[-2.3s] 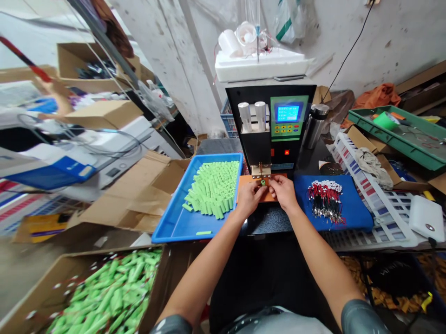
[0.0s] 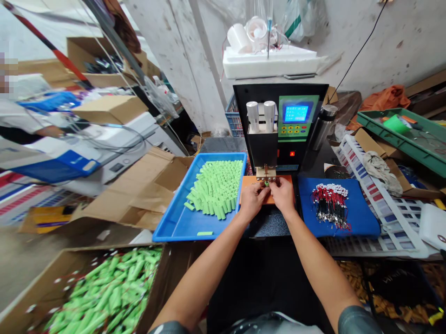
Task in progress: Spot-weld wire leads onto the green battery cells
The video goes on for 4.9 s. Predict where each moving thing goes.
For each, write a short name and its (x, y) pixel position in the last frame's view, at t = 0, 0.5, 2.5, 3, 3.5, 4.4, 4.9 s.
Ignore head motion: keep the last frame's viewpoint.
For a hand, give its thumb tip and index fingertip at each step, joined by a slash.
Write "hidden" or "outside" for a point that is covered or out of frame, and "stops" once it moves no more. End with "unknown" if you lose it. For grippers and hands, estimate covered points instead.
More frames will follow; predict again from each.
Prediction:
green battery cell: (266, 185) (266, 184) (227, 223) hidden hidden hidden hidden
red and black wire lead: hidden hidden (315, 199) (284, 219) (278, 223) (278, 223) (269, 233)
left hand: (268, 188)/(270, 187) (268, 188)/(270, 186) (242, 225)/(241, 216) (280, 223)/(285, 222) (275, 225)/(277, 225) (271, 226)/(269, 228) (262, 231)/(260, 229)
right hand: (270, 180)/(271, 186) (269, 180)/(271, 185) (316, 192)/(314, 196) (286, 219)/(287, 222) (280, 221)/(281, 225) (285, 224)/(277, 216) (271, 227)/(272, 229)

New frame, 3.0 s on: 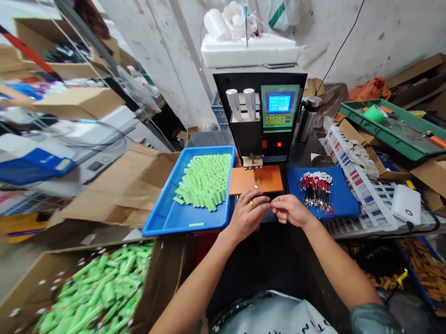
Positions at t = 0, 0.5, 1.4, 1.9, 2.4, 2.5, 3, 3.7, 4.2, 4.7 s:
green battery cell: hidden hidden hidden hidden hidden hidden (174, 199) (255, 175) stops
red and black wire lead: (270, 204) (266, 208) (265, 208) (257, 218) (264, 213) (265, 213) (274, 203) (263, 173) stops
left hand: (266, 208)/(271, 207) (262, 211)/(264, 211) (258, 211)/(257, 214) (250, 217)/(248, 215) (172, 206)/(181, 203) (175, 206)/(180, 205) (183, 199)/(183, 192) (256, 179)/(257, 176) stops
right hand: (271, 204)/(274, 207) (267, 206)/(268, 210) (271, 208)/(264, 202) (258, 212)/(260, 215) (263, 209)/(266, 211) (263, 209)/(266, 211) (274, 199)/(274, 203) (263, 171)/(264, 175) (259, 171)/(257, 172) (257, 170)/(257, 173)

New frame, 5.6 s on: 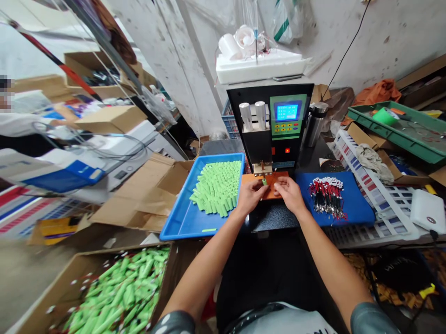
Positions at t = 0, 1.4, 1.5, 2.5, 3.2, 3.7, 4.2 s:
green battery cell: (265, 182) (264, 185) (264, 184) (264, 180) (265, 180) (264, 181) (260, 191)
left hand: (268, 186)/(268, 188) (267, 188)/(268, 187) (267, 187)/(268, 189) (266, 185)/(268, 182) (265, 185)/(267, 183) (266, 185)/(267, 182) (265, 195)/(262, 200)
right hand: (273, 184)/(276, 182) (275, 184)/(277, 189) (274, 182)/(276, 186) (267, 176)/(268, 182) (266, 176)/(267, 181) (267, 179)/(267, 182) (313, 183)/(312, 186)

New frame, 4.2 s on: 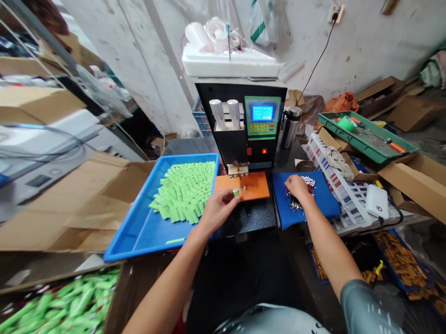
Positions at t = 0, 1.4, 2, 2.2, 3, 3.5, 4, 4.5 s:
green battery cell: hidden hidden hidden hidden hidden (161, 210) (182, 189) (241, 181)
red and black wire lead: hidden (290, 176) (274, 191) (269, 193) (253, 204) (259, 205) (264, 194) (247, 178)
left hand: (241, 197)/(238, 202) (155, 260)/(142, 246) (268, 198)/(268, 193) (268, 199)/(269, 198) (222, 207)/(224, 205) (170, 211)/(156, 215) (192, 192)/(190, 188) (244, 185)/(245, 181)
right hand: (289, 182)/(288, 185) (288, 172)/(288, 175) (280, 176)/(281, 179) (271, 180)/(271, 182) (252, 206)/(254, 207) (257, 202)/(259, 205) (262, 189)/(263, 192) (244, 177)/(247, 182)

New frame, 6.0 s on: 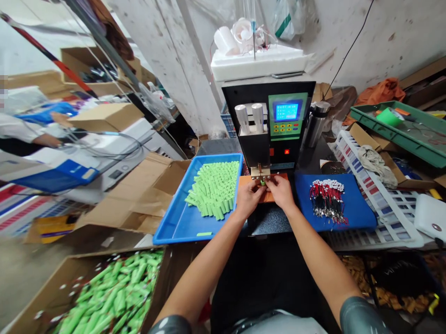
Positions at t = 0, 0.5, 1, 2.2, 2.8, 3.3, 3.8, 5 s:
green battery cell: (263, 183) (265, 188) (266, 191) (263, 183) (263, 183) (263, 183) (262, 184) (235, 218)
red and black wire lead: (268, 181) (270, 201) (269, 205) (268, 181) (268, 181) (267, 181) (267, 183) (243, 220)
left hand: (265, 187)/(266, 183) (268, 191)/(267, 193) (270, 193)/(266, 187) (266, 188)/(266, 184) (265, 187)/(265, 182) (265, 187)/(265, 182) (266, 187)/(265, 182) (240, 223)/(238, 218)
right hand: (265, 179)/(266, 183) (269, 202)/(272, 203) (268, 209)/(271, 212) (265, 178)/(266, 184) (264, 177)/(265, 183) (265, 178)/(266, 184) (265, 180)/(266, 185) (313, 185)/(312, 184)

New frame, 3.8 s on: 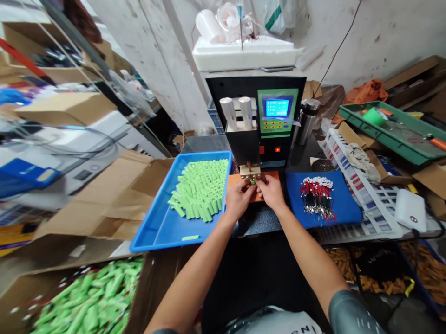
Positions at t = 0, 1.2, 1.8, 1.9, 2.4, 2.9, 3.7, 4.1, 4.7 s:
green battery cell: (252, 183) (223, 220) (211, 224) (198, 227) (21, 329) hidden hidden hidden hidden
red and black wire lead: (257, 182) (232, 222) (228, 218) (210, 227) hidden hidden hidden hidden hidden
red and black wire lead: hidden hidden (317, 176) (315, 173) (325, 174) (319, 170) (268, 195) (251, 212) (264, 205)
left hand: (256, 186)/(256, 181) (229, 225)/(227, 219) (210, 224)/(209, 220) (197, 228)/(197, 224) (32, 320)/outside (163, 253)/(157, 239) (264, 205)/(263, 208) (247, 212)/(248, 217) (168, 220)/(165, 217)
right hand: (255, 179)/(256, 184) (304, 182)/(303, 181) (317, 165)/(320, 170) (314, 165)/(315, 169) (323, 163)/(325, 167) (324, 158)/(324, 163) (272, 191)/(271, 186) (250, 210)/(253, 212) (265, 200)/(268, 201)

